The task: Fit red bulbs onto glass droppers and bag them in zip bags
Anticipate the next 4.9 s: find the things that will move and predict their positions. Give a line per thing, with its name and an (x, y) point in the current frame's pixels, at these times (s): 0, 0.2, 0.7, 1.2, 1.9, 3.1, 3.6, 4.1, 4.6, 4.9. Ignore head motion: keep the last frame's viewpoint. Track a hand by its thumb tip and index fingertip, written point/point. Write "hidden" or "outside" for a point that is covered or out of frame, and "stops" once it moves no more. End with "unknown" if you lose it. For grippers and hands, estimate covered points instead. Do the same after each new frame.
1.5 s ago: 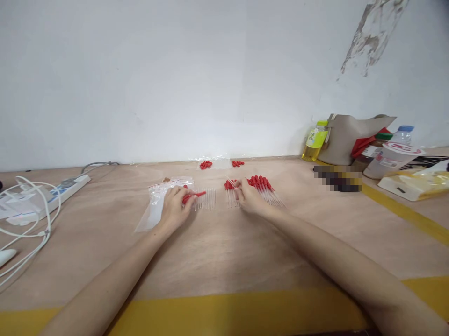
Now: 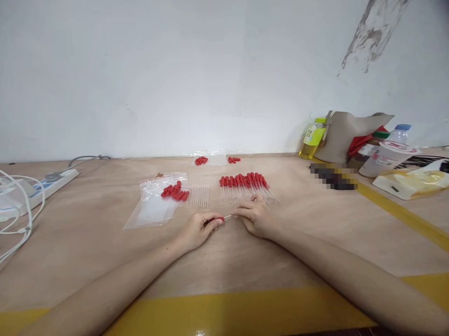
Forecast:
red rubber bulb: (220, 219) (219, 218) (217, 224) (242, 194) (228, 179) hidden hidden hidden hidden hidden
glass dropper tube: (231, 217) (229, 217) (228, 223) (242, 207) hidden hidden hidden hidden hidden hidden
red rubber bulb: hidden hidden hidden hidden hidden hidden (182, 184) (211, 213) (213, 216) (214, 219)
glass dropper tube: hidden hidden hidden hidden hidden (216, 191) (235, 195) (228, 209) (226, 214) (226, 216)
left hand: (222, 220)/(224, 223) (222, 221)/(223, 224) (223, 224)/(224, 227) (213, 219)/(209, 218) (214, 222)/(203, 230) (181, 175)/(178, 180) (187, 182)/(185, 178) (216, 217)/(208, 214) (217, 220)/(220, 217) (219, 223)/(222, 223)
right hand: (238, 214)/(231, 217) (236, 216)/(233, 218) (231, 220)/(232, 226) (236, 198)/(238, 206) (224, 185)/(229, 191) (217, 194)/(220, 198) (239, 200)/(234, 198) (236, 212)/(233, 212) (235, 214)/(230, 216) (234, 214)/(229, 217)

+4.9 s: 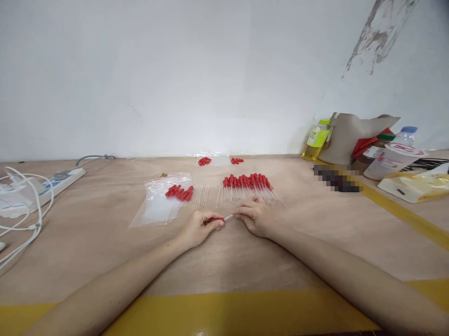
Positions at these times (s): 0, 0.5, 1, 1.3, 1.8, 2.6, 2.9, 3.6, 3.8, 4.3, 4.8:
red rubber bulb: (218, 219) (217, 219) (218, 220) (223, 200) (241, 180) hidden hidden hidden hidden hidden hidden
glass dropper tube: (230, 217) (230, 218) (229, 219) (235, 206) hidden hidden hidden hidden hidden hidden hidden
red rubber bulb: hidden hidden hidden hidden hidden hidden (190, 194) (220, 210) (219, 209) (212, 213) (210, 212)
glass dropper tube: hidden hidden hidden hidden hidden (218, 197) (217, 194) (233, 208) (233, 207) (229, 215) (234, 206)
left hand: (223, 223)/(226, 223) (223, 223)/(225, 222) (224, 222)/(227, 220) (212, 209)/(213, 199) (182, 193)/(181, 191) (192, 187)/(188, 186) (195, 185)/(191, 182) (222, 213)/(215, 211) (221, 213)/(215, 210) (223, 217)/(223, 210) (222, 216)/(218, 215)
right hand: (238, 214)/(233, 217) (236, 216)/(235, 221) (233, 217)/(234, 223) (238, 206)/(239, 210) (240, 185)/(241, 188) (219, 194)/(223, 191) (218, 193)/(223, 192) (243, 209)/(237, 209) (243, 209)/(239, 210) (239, 215)/(235, 216) (243, 207)/(240, 209)

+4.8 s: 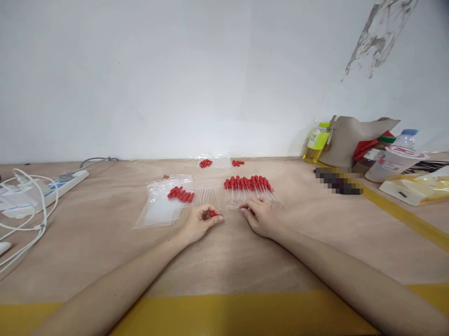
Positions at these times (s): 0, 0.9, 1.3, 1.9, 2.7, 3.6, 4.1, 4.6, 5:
red rubber bulb: (211, 214) (220, 211) (220, 214) (221, 219) (223, 179) (223, 186) stops
glass dropper tube: (235, 208) (232, 211) (231, 215) (231, 219) (228, 191) (226, 195) stops
red rubber bulb: hidden hidden hidden hidden hidden hidden (195, 189) (207, 185) (219, 210)
glass dropper tube: hidden hidden hidden hidden hidden (224, 196) (245, 196) (240, 200) (233, 210)
pile of loose red bulbs: (181, 194) (181, 194) (181, 194) (181, 194) (184, 196) (200, 194) stops
left hand: (223, 217)/(219, 216) (220, 212)/(222, 212) (222, 216)/(223, 218) (225, 221)/(225, 223) (192, 194)/(190, 195) (206, 194)/(200, 187) (202, 188)/(202, 189) (205, 188)/(206, 186) (217, 213)/(220, 210)
right hand: (244, 209)/(241, 210) (241, 212)/(238, 214) (238, 215)/(235, 217) (237, 216)/(235, 219) (226, 187)/(228, 190) (227, 192)/(231, 194) (249, 204)/(244, 196) (249, 204)/(242, 203) (245, 210)/(239, 211)

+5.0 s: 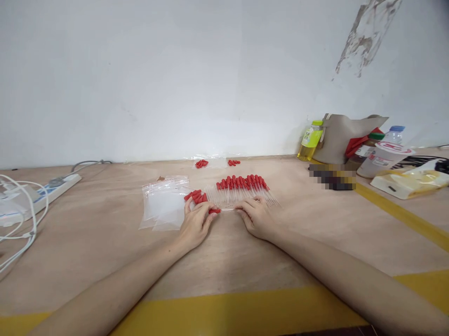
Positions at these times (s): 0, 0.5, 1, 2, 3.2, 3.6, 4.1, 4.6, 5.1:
red rubber bulb: (215, 211) (216, 214) (218, 219) (218, 218) (223, 185) hidden hidden hidden hidden
red rubber bulb: hidden hidden hidden hidden hidden (195, 199) (209, 214) (212, 211) (217, 213)
glass dropper tube: hidden hidden hidden hidden hidden (217, 195) (216, 195) (235, 206) (229, 213)
left hand: (214, 213)/(216, 210) (218, 216)/(220, 214) (220, 220)/(222, 222) (220, 219)/(222, 220) (201, 203)/(203, 199) (198, 200)/(197, 200) (202, 218)/(205, 215) (211, 212)/(214, 208) (216, 215)/(220, 216)
right hand: (241, 210)/(236, 211) (239, 213)/(234, 213) (239, 213)/(234, 215) (232, 218)/(233, 225) (221, 190)/(227, 194) (218, 195)/(221, 197) (218, 191)/(222, 195) (245, 205)/(240, 206) (242, 212)/(238, 214)

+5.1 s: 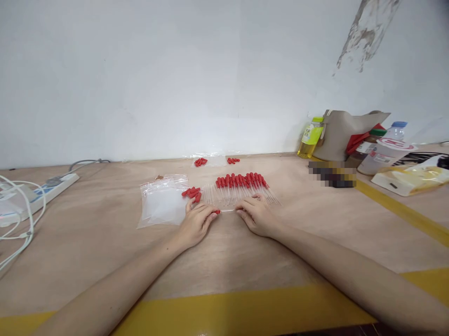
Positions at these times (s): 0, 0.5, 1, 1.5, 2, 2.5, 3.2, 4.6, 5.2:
red rubber bulb: (216, 212) (219, 218) (217, 215) (218, 216) (217, 219) (221, 195) (224, 184) hidden hidden
left hand: (216, 213)/(219, 214) (219, 218)/(222, 221) (217, 216)/(219, 218) (218, 216)/(221, 219) (221, 221)/(221, 222) (208, 207)/(209, 194) (201, 204)/(198, 195) (218, 210)/(219, 208) (220, 215)/(223, 217)
right hand: (242, 210)/(237, 213) (240, 211)/(234, 213) (238, 212)/(234, 214) (239, 209)/(233, 211) (232, 214)/(235, 226) (233, 211)/(236, 220) (221, 188)/(223, 191) (242, 206)/(237, 208) (240, 207)/(235, 210)

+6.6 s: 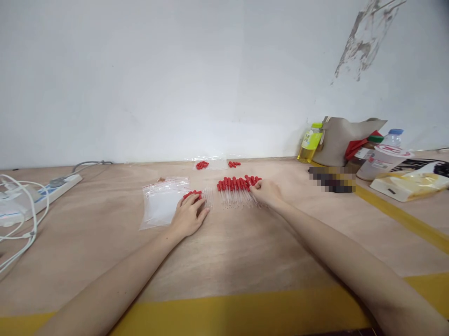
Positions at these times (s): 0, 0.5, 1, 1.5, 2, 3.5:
red rubber bulb: hidden hidden (199, 204) (201, 204) (203, 205) (217, 219)
glass dropper tube: hidden hidden (209, 198) (216, 199) (217, 201) (227, 218)
left hand: (208, 209)/(207, 200) (206, 207)/(206, 204) (201, 204)/(203, 202) (201, 203)/(206, 202) (202, 206)/(204, 204) (222, 221)/(222, 220)
right hand: (253, 188)/(255, 195) (223, 197)/(228, 201) (214, 197)/(216, 198) (217, 198)/(224, 201) (218, 200)/(221, 202) (232, 216)/(230, 220)

